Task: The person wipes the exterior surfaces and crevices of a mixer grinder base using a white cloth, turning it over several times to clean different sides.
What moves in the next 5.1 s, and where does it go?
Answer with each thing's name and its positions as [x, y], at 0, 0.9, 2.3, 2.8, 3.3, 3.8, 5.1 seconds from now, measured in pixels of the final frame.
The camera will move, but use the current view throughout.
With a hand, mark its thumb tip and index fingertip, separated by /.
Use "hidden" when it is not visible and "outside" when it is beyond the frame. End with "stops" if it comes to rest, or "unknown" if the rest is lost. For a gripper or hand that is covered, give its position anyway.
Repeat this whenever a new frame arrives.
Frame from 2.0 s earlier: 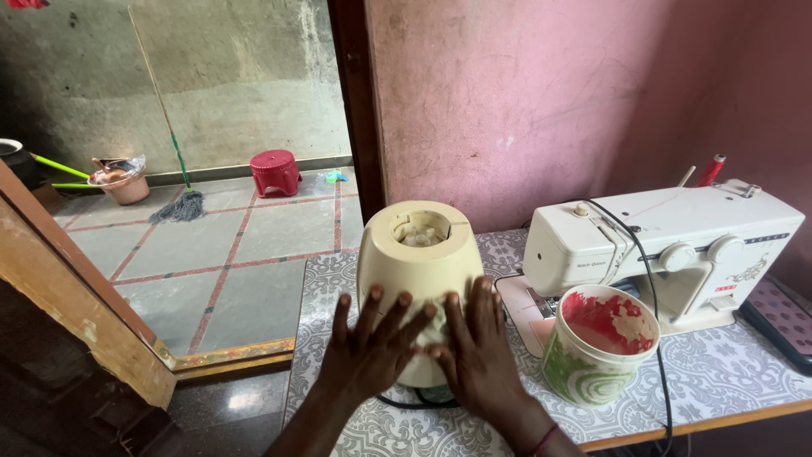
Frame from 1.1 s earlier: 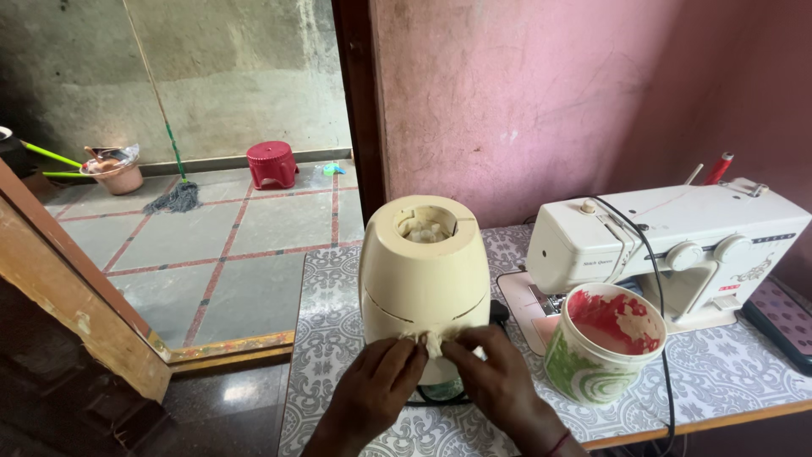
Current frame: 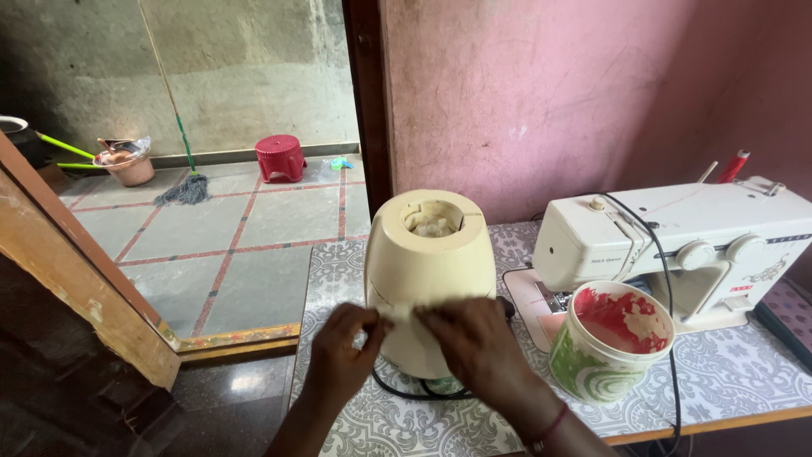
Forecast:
white cloth: [401, 322] [381, 347] [408, 354] [403, 316] [433, 349] [432, 321] [459, 253]
left hand: [383, 323]/[380, 317] [376, 357]/[368, 348] [386, 348]/[388, 346] [384, 316]/[383, 308] [405, 353]/[414, 345] [420, 327]/[425, 311] [430, 267]/[442, 246]
right hand: [444, 337]/[420, 313] [412, 390]/[385, 353] [431, 382]/[417, 361] [432, 337]/[420, 313] [469, 347]/[456, 333] [449, 333]/[443, 316] [491, 246]/[484, 234]

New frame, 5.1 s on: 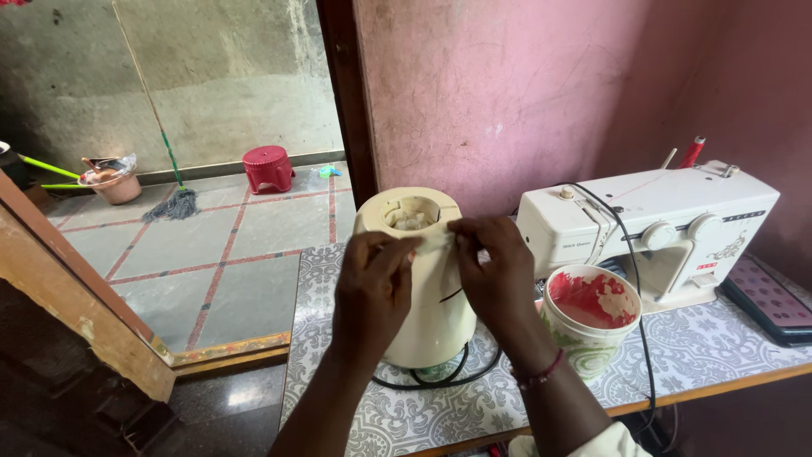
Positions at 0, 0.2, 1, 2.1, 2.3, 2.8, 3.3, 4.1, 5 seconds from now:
white cloth: [431, 246] [399, 250] [460, 243] [462, 242] [458, 256] [389, 323] [392, 291] [411, 302] [456, 278]
left hand: [405, 261]/[414, 241] [379, 249]/[385, 228] [441, 288]/[444, 251] [451, 267]/[454, 225] [444, 292]/[444, 246] [394, 372]/[389, 331] [376, 308]/[383, 280] [391, 299]/[390, 288] [431, 308]/[443, 280]
right hand: [461, 238]/[454, 227] [417, 252]/[410, 236] [458, 258]/[456, 246] [458, 253]/[465, 210] [436, 312]/[463, 237] [388, 406]/[398, 334] [399, 302]/[391, 252] [429, 293]/[425, 279] [476, 267]/[475, 261]

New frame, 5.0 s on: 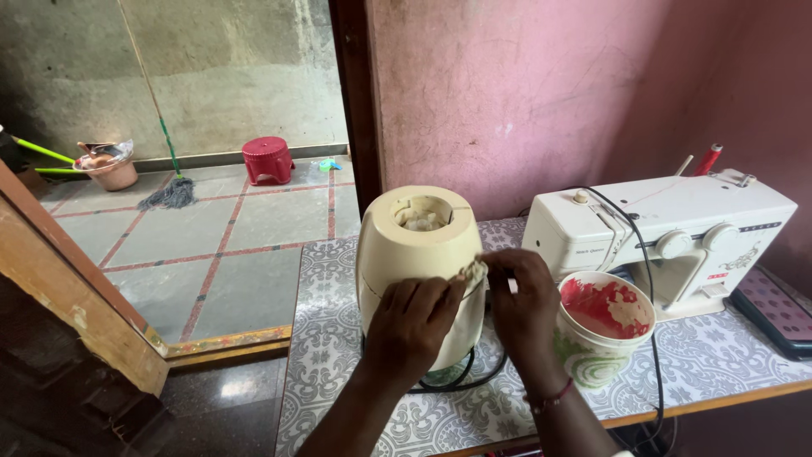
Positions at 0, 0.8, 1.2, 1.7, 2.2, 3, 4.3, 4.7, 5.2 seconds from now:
white cloth: [471, 279] [480, 305] [467, 313] [480, 297] [468, 308] [453, 346] [455, 345] [462, 331] [475, 319]
left hand: [445, 309]/[459, 281] [458, 323]/[464, 303] [441, 332]/[450, 307] [458, 325]/[467, 295] [442, 317]/[447, 297] [415, 314]/[421, 306] [423, 350]/[430, 347] [451, 339]/[435, 324] [448, 327]/[458, 314]
right hand: [491, 269]/[490, 262] [494, 288]/[495, 277] [487, 292]/[486, 288] [499, 260]/[503, 266] [499, 276]/[495, 269] [492, 318]/[488, 314] [492, 335]/[475, 335] [472, 330]/[482, 312] [490, 309]/[485, 299]

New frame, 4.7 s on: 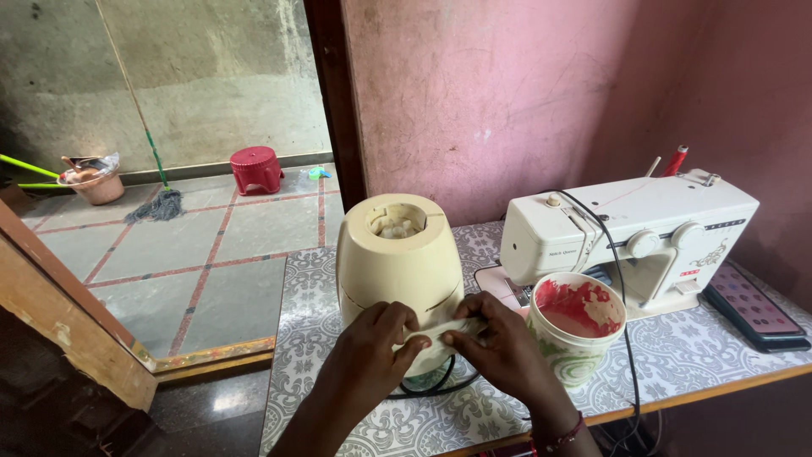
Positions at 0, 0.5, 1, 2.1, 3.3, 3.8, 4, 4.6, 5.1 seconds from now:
white cloth: [436, 340] [449, 328] [447, 322] [457, 307] [452, 311] [457, 301] [457, 302] [450, 314] [439, 326]
left hand: [425, 348]/[409, 334] [422, 336]/[431, 323] [424, 342]/[430, 312] [434, 334]/[436, 325] [429, 337]/[429, 325] [436, 322]/[433, 321] [435, 318]/[433, 314] [426, 325]/[417, 322] [407, 342]/[399, 335]
right hand: [446, 339]/[456, 320] [464, 317]/[459, 308] [456, 323]/[457, 302] [473, 286]/[472, 278] [476, 278]/[476, 271] [478, 272]/[479, 265] [476, 272]/[477, 266] [480, 273]/[481, 269] [470, 290]/[475, 287]

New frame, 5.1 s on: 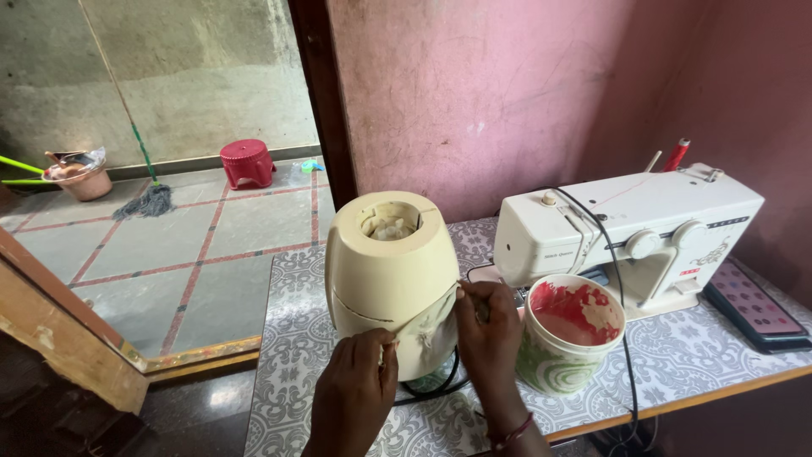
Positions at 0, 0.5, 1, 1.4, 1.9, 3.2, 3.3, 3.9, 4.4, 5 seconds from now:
white cloth: [426, 333] [443, 325] [454, 310] [453, 289] [443, 272] [404, 319] [402, 328] [371, 371] [369, 377] [362, 328]
left hand: [393, 351]/[384, 343] [445, 374]/[440, 359] [438, 349]/[436, 342] [408, 332]/[407, 316] [398, 271]/[400, 236] [394, 327]/[400, 308] [392, 333]/[395, 319] [358, 363]/[359, 354] [359, 379]/[354, 374] [344, 320]/[337, 315]
right hand: [460, 294]/[465, 291] [443, 332]/[448, 320] [465, 286]/[469, 274] [456, 289]/[462, 280] [447, 278]/[450, 271] [418, 336]/[404, 324] [423, 332]/[412, 323] [402, 372]/[378, 361] [402, 384]/[379, 370] [390, 341]/[371, 326]

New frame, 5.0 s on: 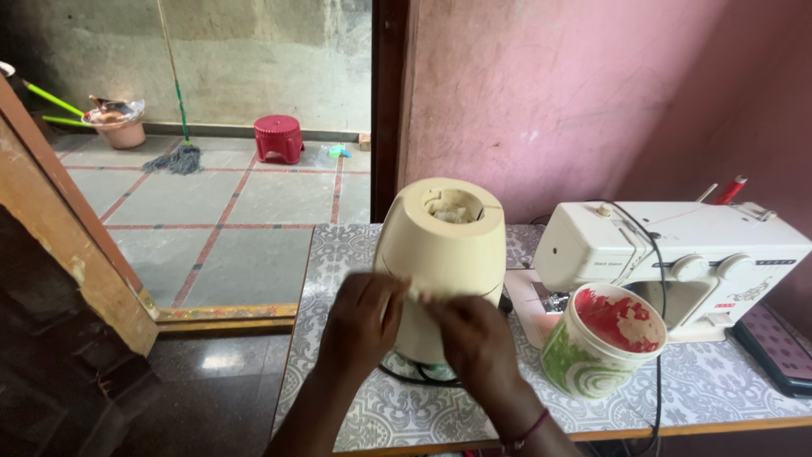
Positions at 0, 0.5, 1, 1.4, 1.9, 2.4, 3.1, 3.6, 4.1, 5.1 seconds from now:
white cloth: [417, 301] [424, 250] [405, 270] [391, 281] [384, 213] [392, 336] [435, 350] [462, 328] [489, 249] [504, 261]
left hand: [401, 291]/[397, 285] [403, 252]/[404, 242] [387, 272]/[386, 259] [375, 280]/[379, 270] [371, 220]/[374, 209] [377, 339]/[375, 332] [417, 355]/[420, 346] [445, 339]/[451, 328] [467, 271]/[478, 251] [487, 271]/[497, 250]
right hand: [441, 318]/[427, 301] [448, 266]/[438, 246] [428, 286]/[415, 267] [408, 328]/[389, 287] [403, 240]/[389, 214] [424, 371]/[402, 336] [470, 351]/[450, 339] [478, 330]/[468, 318] [502, 250]/[500, 237] [513, 257]/[515, 250]

